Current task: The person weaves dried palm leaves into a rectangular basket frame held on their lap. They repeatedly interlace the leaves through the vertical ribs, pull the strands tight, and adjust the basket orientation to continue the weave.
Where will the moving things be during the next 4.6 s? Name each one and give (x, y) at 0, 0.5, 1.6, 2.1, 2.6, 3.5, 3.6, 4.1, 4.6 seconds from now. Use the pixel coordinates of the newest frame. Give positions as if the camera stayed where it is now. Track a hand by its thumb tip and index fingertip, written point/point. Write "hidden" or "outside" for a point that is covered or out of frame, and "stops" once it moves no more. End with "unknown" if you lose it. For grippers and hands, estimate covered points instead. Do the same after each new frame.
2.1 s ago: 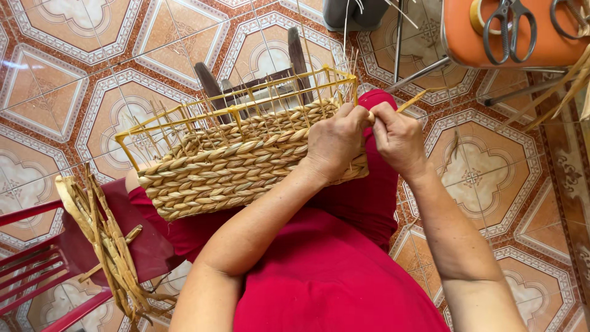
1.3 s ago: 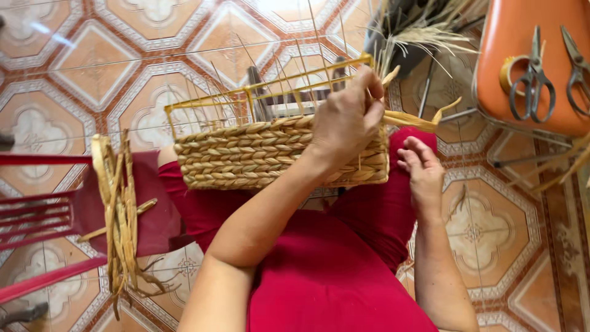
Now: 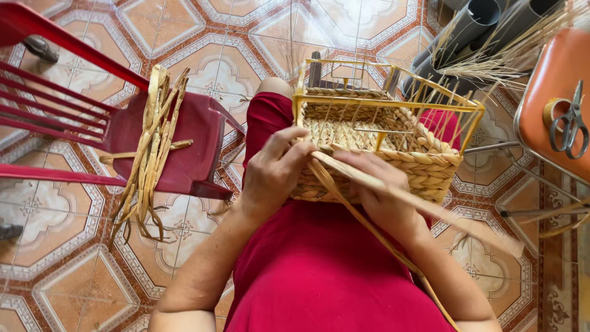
woven basket with yellow wire frame: (378, 138) (377, 137) (364, 138) (375, 127) stops
dried palm leaf strand: (415, 203) (404, 73) (361, 119) (382, 195) (392, 173) (357, 176) (367, 171) (385, 187) (447, 187)
dried palm leaf strand: (387, 244) (355, 236) (343, 211) (337, 203) (332, 196) (399, 149) (422, 167) (407, 169) (424, 173)
left hand: (312, 152)/(311, 143) (307, 145)/(310, 140) (313, 146)/(320, 142) (306, 146)/(315, 142) (308, 134)/(311, 130) (326, 143)/(327, 138) (330, 144)/(329, 141) (322, 141)/(324, 125) (335, 155)/(338, 140)
right hand: (355, 176)/(342, 157) (320, 157)/(316, 154) (361, 119)/(369, 107) (376, 207)/(365, 189) (332, 206)/(336, 193) (346, 169)/(339, 161) (346, 171)/(346, 149) (388, 167)/(397, 158) (387, 165)/(375, 149)

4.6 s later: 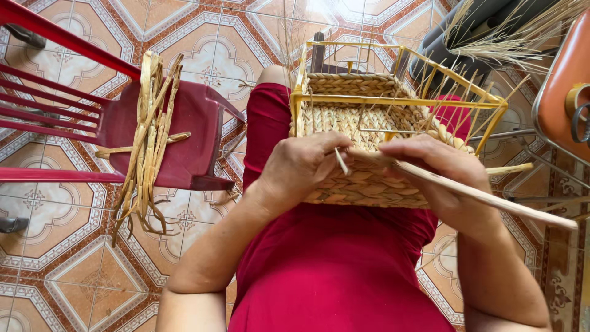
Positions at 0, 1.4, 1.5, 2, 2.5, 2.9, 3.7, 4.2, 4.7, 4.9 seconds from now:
dried palm leaf strand: (466, 191) (409, 157) (418, 162) (374, 158) (394, 214) (393, 214) (402, 127) (400, 149) (402, 150) (412, 149)
dried palm leaf strand: (433, 166) (422, 195) (428, 199) (465, 109) (484, 159) (453, 172) (416, 179) (395, 183) (407, 182) (414, 190)
left hand: (341, 154)/(345, 138) (344, 147)/(335, 131) (347, 148)/(347, 132) (355, 142)/(356, 133) (370, 145)/(371, 137) (364, 148)/(376, 137) (375, 187)/(368, 179) (381, 155)/(381, 141) (384, 157)/(387, 130) (386, 152)/(384, 131)
right hand: (399, 166)/(385, 149) (410, 192)/(422, 168) (403, 197)/(409, 178) (388, 150)/(390, 133) (401, 167)/(419, 137) (422, 164)/(432, 159) (388, 165)/(387, 150) (409, 147)/(412, 140) (404, 145)/(416, 151) (425, 147)/(441, 150)

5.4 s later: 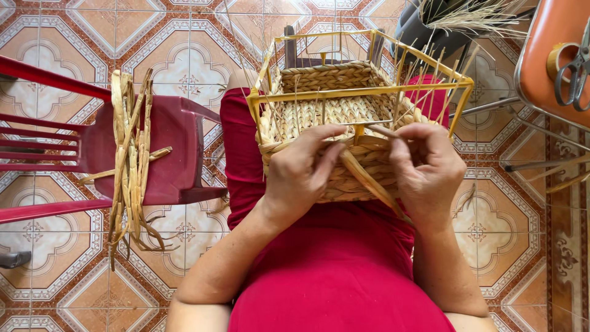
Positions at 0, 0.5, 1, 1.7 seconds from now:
dried palm leaf strand: (385, 134) (411, 142) (404, 145) (413, 147)
dried palm leaf strand: (376, 189) (386, 195) (386, 195) (392, 201)
left hand: (338, 147)/(337, 130) (285, 150)/(281, 134) (274, 161)/(266, 140) (343, 133)/(337, 121)
right hand: (395, 134)/(402, 127) (447, 140)/(441, 135) (464, 159)/(442, 149) (444, 171)/(459, 167)

